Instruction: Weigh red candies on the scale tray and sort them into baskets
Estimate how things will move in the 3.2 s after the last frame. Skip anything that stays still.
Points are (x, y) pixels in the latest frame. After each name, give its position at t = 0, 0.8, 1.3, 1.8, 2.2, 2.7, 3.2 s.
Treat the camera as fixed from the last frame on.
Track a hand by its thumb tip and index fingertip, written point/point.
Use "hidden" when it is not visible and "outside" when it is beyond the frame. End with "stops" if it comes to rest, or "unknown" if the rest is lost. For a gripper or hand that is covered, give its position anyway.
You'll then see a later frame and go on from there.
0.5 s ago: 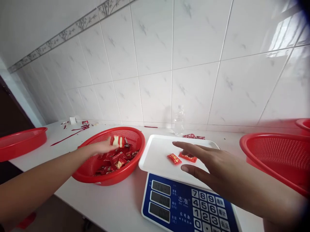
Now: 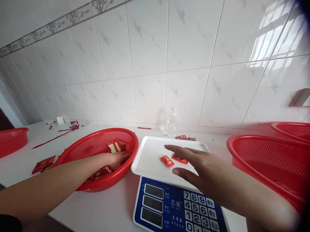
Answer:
handful of red wrapped candies: hidden (118, 142) (120, 138) (149, 145) (164, 164) (171, 161) (174, 158)
right hand: (174, 167)/(163, 147) (177, 164)/(166, 145) (178, 163)/(169, 144) (184, 159)/(175, 141) (185, 154)/(177, 143) (175, 162)/(177, 168) (186, 155)/(181, 158)

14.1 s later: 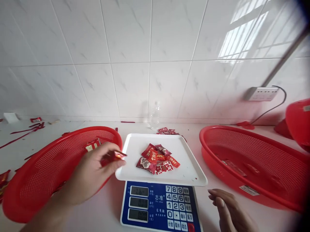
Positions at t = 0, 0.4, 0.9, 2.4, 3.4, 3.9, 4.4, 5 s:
small shiny red candy: (119, 155) (153, 151) hidden hidden hidden hidden hidden hidden
left hand: (121, 155)/(116, 154) (149, 153)/(158, 150) (157, 162)/(161, 163) (156, 176)/(157, 163) (151, 171)/(150, 168) (153, 168)/(153, 164) (158, 173)/(154, 151) (161, 174)/(158, 158)

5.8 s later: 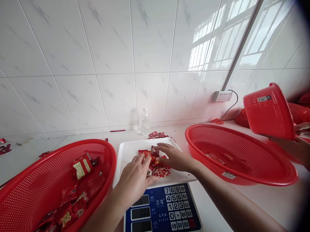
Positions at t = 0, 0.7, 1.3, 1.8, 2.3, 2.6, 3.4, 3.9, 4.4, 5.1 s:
handful of red wrapped candies: (154, 162) (149, 161) (154, 161) (153, 160) (153, 160) (154, 159) (152, 156) (152, 156) (152, 156) (148, 158)
red and white patterned candy packet: (161, 172) (161, 172) (161, 172) (161, 172) (161, 172) (161, 172) (161, 172) (167, 166) (197, 161) (228, 157)
left hand: (155, 175)/(151, 161) (146, 177)/(148, 175) (157, 176)/(150, 158) (147, 178)/(147, 172) (145, 168)/(147, 172) (150, 164)/(152, 166) (148, 168)/(149, 159) (148, 170)/(150, 161) (149, 168)/(153, 161) (150, 158)/(151, 141)
right hand: (158, 157)/(154, 150) (152, 166)/(144, 162) (165, 178)/(156, 159) (162, 160)/(160, 161) (164, 163)/(160, 164) (162, 168)/(155, 158) (163, 177)/(157, 162) (167, 164)/(163, 168) (183, 145)/(180, 138) (143, 166)/(143, 159)

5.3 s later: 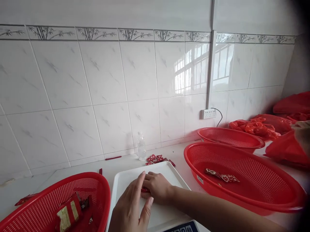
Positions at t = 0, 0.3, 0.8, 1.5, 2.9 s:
handful of red wrapped candies: (145, 189) (155, 181) (164, 198) hidden hidden
left hand: (146, 194)/(144, 172) (147, 194)/(146, 173) (150, 198)/(148, 176) (166, 226)/(169, 204) outside/(78, 230)
right hand: (140, 194)/(141, 187) (146, 182)/(147, 177) (158, 196)/(159, 191) (196, 161)/(201, 166) outside

